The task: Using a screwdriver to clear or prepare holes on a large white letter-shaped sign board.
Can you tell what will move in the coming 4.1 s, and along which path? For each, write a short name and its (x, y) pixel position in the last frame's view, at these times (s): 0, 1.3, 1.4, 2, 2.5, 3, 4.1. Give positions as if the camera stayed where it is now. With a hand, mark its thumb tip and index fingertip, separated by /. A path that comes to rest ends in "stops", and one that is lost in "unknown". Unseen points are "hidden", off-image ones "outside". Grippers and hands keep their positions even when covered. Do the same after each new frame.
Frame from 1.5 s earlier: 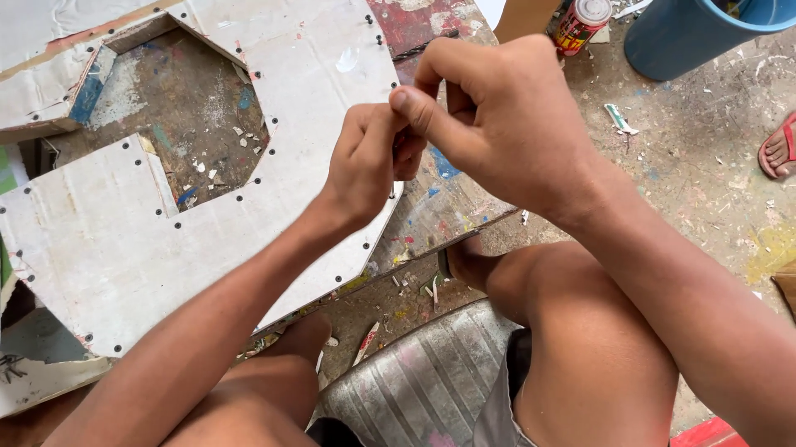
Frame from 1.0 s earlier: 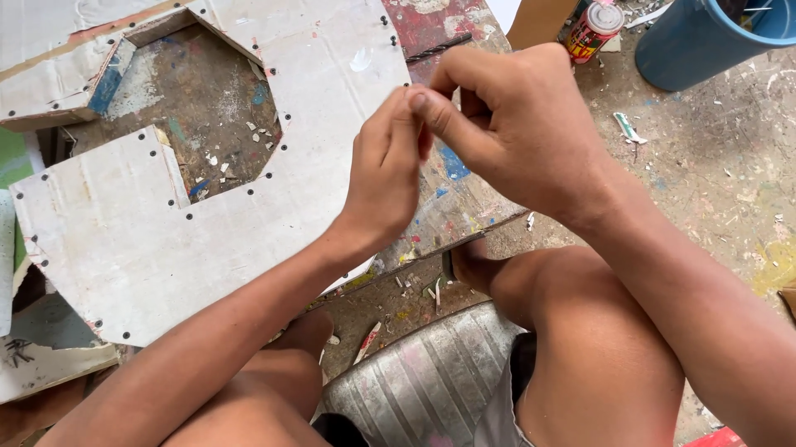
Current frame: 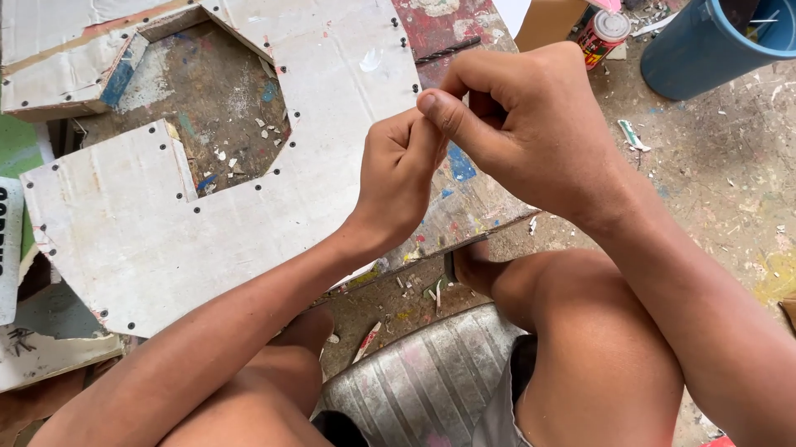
red-handled screwdriver: hidden hidden (411, 166) (407, 131) (410, 151) (412, 169) (416, 169)
left hand: (436, 102)/(415, 160) (457, 102)/(414, 150) (455, 102)/(406, 148) (453, 94)/(437, 155) (443, 100)/(412, 150) (459, 109)/(411, 139) (453, 128)/(404, 134)
right hand: (429, 99)/(458, 122) (434, 88)/(465, 119) (438, 85)/(466, 118) (447, 75)/(477, 111) (435, 97)/(465, 128) (432, 99)/(472, 130) (449, 85)/(478, 122)

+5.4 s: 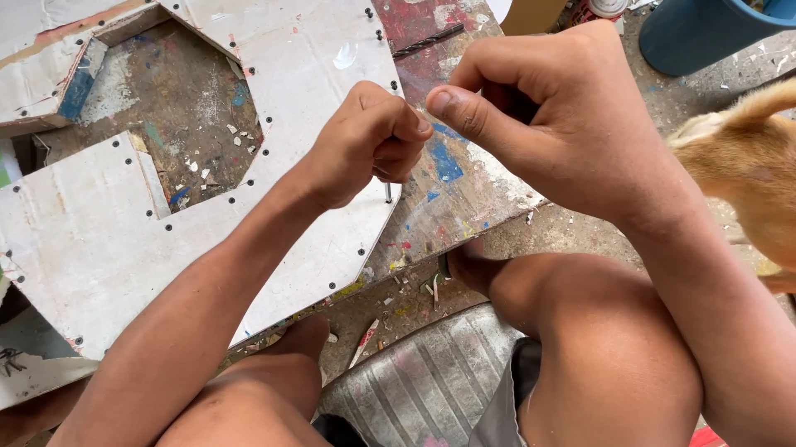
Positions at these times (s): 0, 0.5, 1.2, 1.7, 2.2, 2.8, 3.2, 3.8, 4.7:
red-handled screwdriver: (386, 178) (387, 157) (388, 154) (389, 152) (386, 161) (383, 171) (381, 178) (394, 165) (387, 181)
left hand: (424, 128)/(370, 145) (416, 100)/(372, 131) (397, 93)/(359, 143) (440, 145)/(406, 181) (388, 116)/(409, 127) (416, 101)/(377, 153) (413, 122)/(367, 148) (424, 112)/(418, 162) (433, 128)/(378, 148)
right hand: (430, 94)/(476, 130) (424, 99)/(465, 130) (425, 98)/(464, 131) (433, 100)/(477, 136) (423, 87)/(461, 120) (421, 89)/(459, 121) (430, 88)/(471, 120) (433, 83)/(472, 120) (432, 86)/(478, 124)

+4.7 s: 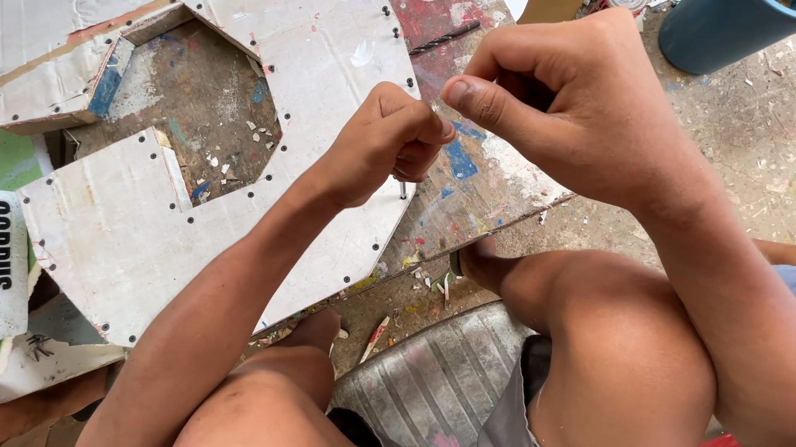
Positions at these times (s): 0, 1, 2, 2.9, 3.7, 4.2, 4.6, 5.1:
red-handled screwdriver: (402, 179) hidden hidden (255, 201) (280, 212) (312, 226) (330, 241) hidden
large white letter-shaped board: (294, 171) (289, 186) (264, 210) (147, 267) stops
black drill bit: (445, 38) (445, 38) (445, 38) hidden (318, 104) (377, 91) (398, 111) (390, 102)
left hand: (448, 126)/(393, 145) (136, 204)/(54, 225) (76, 214)/(5, 275) (278, 168)/(273, 166) (283, 177)/(267, 169) (326, 208)/(318, 204) (358, 218)/(319, 214) (236, 277)/(283, 291)
right hand: (448, 84)/(494, 122) (406, 63)/(415, 51) (357, 87)/(367, 47) (435, 106)/(412, 75) (348, 127)/(369, 104) (405, 108)/(414, 93) (412, 119)/(435, 114) (405, 113)/(425, 102)

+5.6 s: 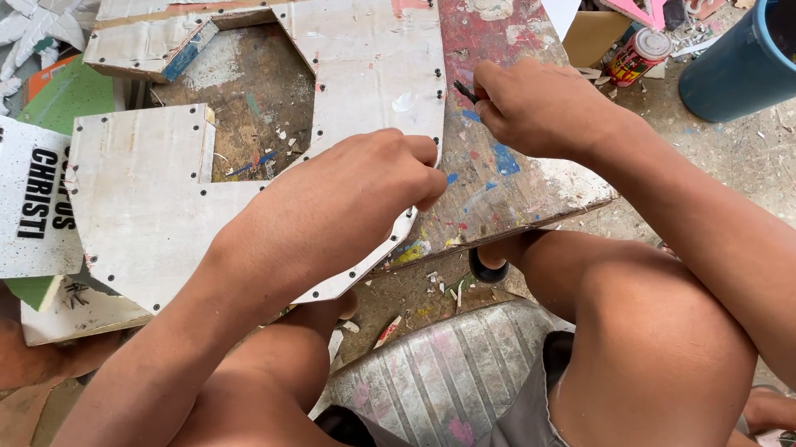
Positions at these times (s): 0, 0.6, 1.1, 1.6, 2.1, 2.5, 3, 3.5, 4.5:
red-handled screwdriver: hidden (409, 191) (412, 173) (407, 168) (399, 165) (389, 162) (402, 164) stops
black drill bit: (466, 93) (463, 129) (473, 187) (497, 194) (526, 161) (538, 147) (509, 129) (462, 83) (402, 159)
left hand: (368, 200)/(398, 221) (424, 146)/(397, 133) (429, 175)/(394, 164) (462, 198)/(400, 138) (419, 186)/(403, 174) (451, 192)/(405, 171) (417, 190)/(416, 189) (454, 194)/(383, 181) (415, 202)/(401, 197)
right hand: (482, 103)/(496, 95) (476, 138)/(486, 125) (471, 160)/(477, 157) (396, 161)/(419, 154) (394, 162)/(422, 148) (499, 144)/(514, 123) (514, 146)/(527, 140) (415, 119)/(449, 96) (422, 168)/(400, 150)

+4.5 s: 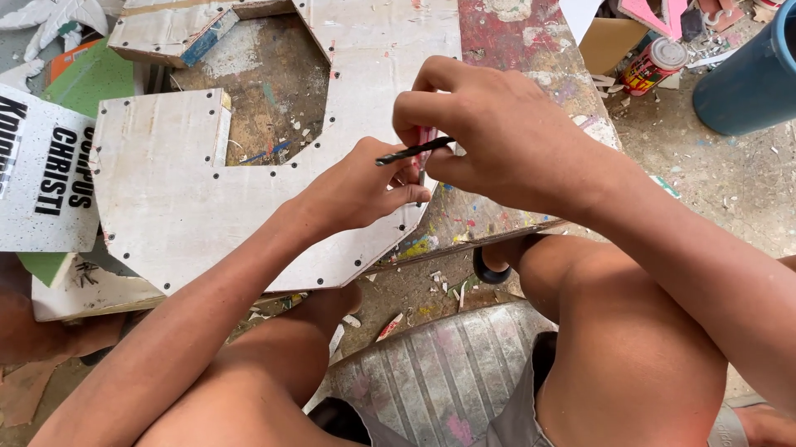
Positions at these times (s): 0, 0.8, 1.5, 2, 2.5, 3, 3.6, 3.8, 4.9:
red-handled screwdriver: (424, 151) (479, 119) (515, 154) stops
black drill bit: (417, 150) (473, 97) (524, 124) (427, 201) hidden hidden hidden hidden hidden
small black screw: (418, 204) (419, 200) (332, 163) (287, 143) (283, 142) (283, 147) (284, 144) (283, 142) hidden
left hand: (426, 196)/(413, 191) (418, 212)/(428, 179) (311, 93)/(305, 112) (291, 143)/(294, 145) (290, 143)/(291, 145) (292, 147)/(292, 150) (292, 146)/(288, 146) (293, 142)/(288, 144) (289, 144)/(281, 172)
right hand: (437, 160)/(416, 141) (472, 112)/(486, 93) (515, 133)/(513, 127) (451, 190)/(446, 191) (443, 197)/(438, 202) (437, 204)/(431, 212) (423, 187)/(437, 204) (425, 182)/(434, 198) (428, 187)/(435, 195)

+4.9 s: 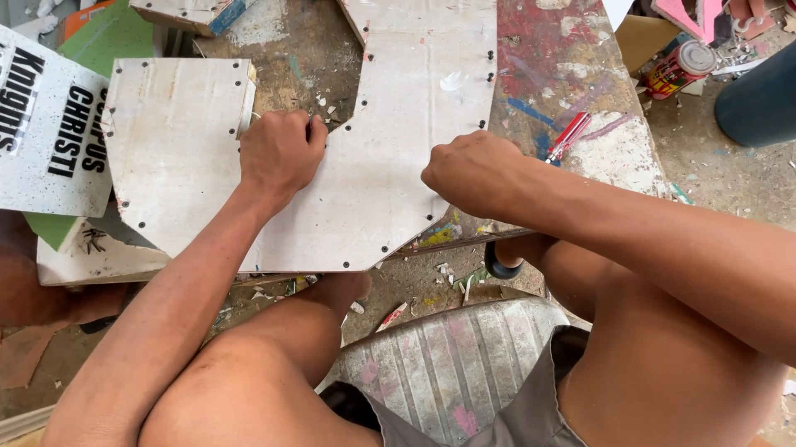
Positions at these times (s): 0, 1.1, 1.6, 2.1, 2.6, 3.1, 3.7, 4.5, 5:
black drill bit: hidden hidden (460, 185) (469, 170) (468, 184) hidden hidden hidden hidden
left hand: (314, 120)/(303, 148) (432, 179)/(431, 183) (462, 191)/(457, 192) (458, 195)/(464, 190) (458, 194)/(464, 194) (474, 198)/(463, 200) (467, 194)/(473, 174) (474, 171)/(484, 171) (471, 169)/(480, 168)
right hand: (456, 173)/(462, 183) (466, 175)/(474, 182) (440, 159)/(448, 148) (484, 157)/(474, 162) (491, 260)/(493, 185) (446, 177)/(520, 186) (461, 174)/(509, 177) (476, 172)/(508, 170) (505, 186)/(490, 162)

